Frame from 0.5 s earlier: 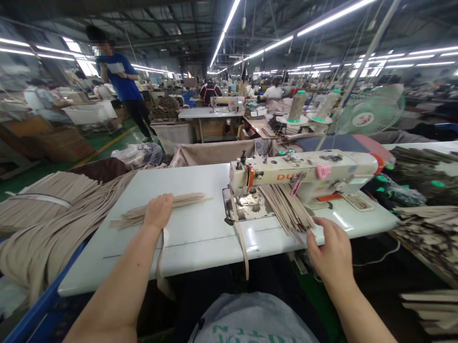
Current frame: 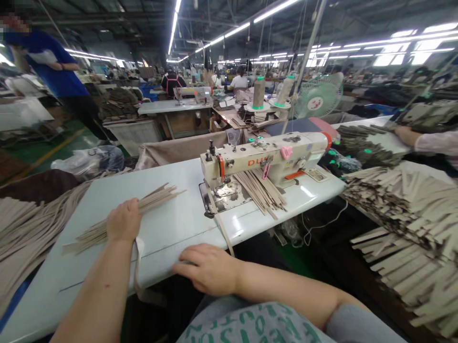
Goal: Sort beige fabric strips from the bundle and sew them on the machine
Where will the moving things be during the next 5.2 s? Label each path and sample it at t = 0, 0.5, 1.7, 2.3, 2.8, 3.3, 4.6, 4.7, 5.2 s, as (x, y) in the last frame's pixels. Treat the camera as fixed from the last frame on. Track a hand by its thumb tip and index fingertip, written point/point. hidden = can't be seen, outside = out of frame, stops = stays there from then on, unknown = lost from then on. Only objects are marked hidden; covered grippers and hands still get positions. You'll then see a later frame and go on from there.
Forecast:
bundle of short beige fabric strips: (125, 217) (128, 213) (141, 236) (175, 265) (183, 268) (190, 265) (194, 264) stops
long beige fabric strap: (138, 259) (142, 271) (183, 268) (206, 266) (206, 266) (206, 266) hidden hidden hidden
left hand: (137, 211)/(137, 203) (136, 207)/(138, 202) (153, 220)/(156, 217) (187, 255)/(191, 258) (200, 253)/(198, 253) (206, 255)/(204, 255) (210, 257)/(208, 250) (209, 257)/(209, 247) (194, 248)/(207, 245)
right hand: (192, 277)/(175, 267) (140, 290)/(122, 283) (184, 249)/(181, 253) (185, 240)/(190, 238) (198, 234)/(201, 231) (197, 234)/(197, 235) (197, 235)/(201, 232) stops

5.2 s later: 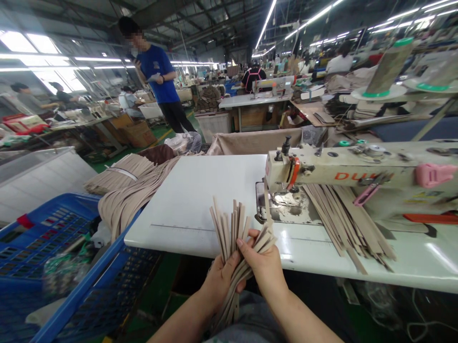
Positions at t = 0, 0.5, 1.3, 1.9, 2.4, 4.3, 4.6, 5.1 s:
bundle of short beige fabric strips: (235, 265) (235, 262) (238, 262) (238, 262) (240, 264) (236, 261) (222, 245) (207, 196)
left hand: (237, 249)/(250, 252) (237, 247)/(247, 257) (238, 249)/(248, 260) (237, 249)/(247, 269) (241, 250)/(252, 268) unknown
right hand: (240, 237)/(247, 232) (248, 235)/(247, 234) (244, 233)/(242, 233) (239, 236)/(238, 237) (232, 241)/(237, 238) (229, 241)/(233, 238) (229, 240)/(231, 233) unknown

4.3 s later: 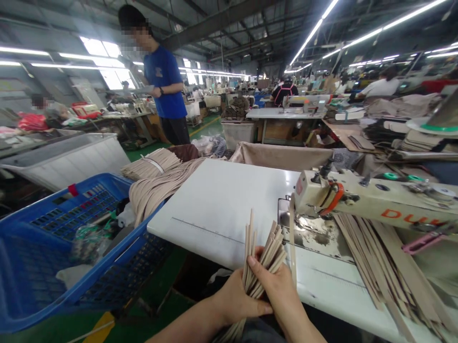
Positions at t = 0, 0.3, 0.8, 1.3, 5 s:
bundle of short beige fabric strips: (255, 278) (242, 257) (229, 202) stops

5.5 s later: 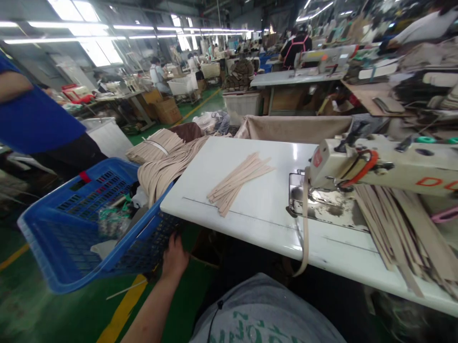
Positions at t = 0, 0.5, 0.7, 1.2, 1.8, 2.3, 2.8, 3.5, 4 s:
bundle of short beige fabric strips: (239, 180) (239, 180) (241, 177) (236, 178) (228, 186) (225, 189) (325, 242) (405, 270) (391, 231)
left hand: (182, 249)/(182, 233) (234, 207)/(230, 190) (254, 191)/(241, 172) (242, 181)/(234, 179) (229, 191)/(225, 187) (227, 195)/(225, 191) (377, 291)/(358, 256) (420, 244)/(408, 235) (298, 214)/(303, 206)

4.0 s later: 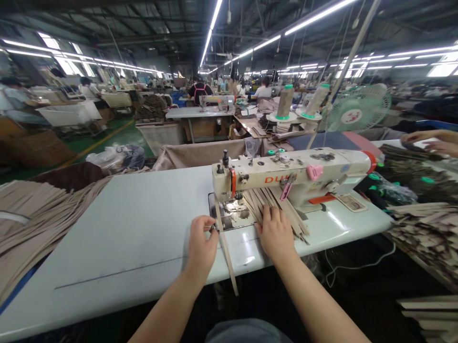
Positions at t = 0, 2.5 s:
left hand: (214, 231)/(215, 222) (227, 199)/(225, 192)
right hand: (262, 221)/(266, 207) (238, 259)/(243, 251)

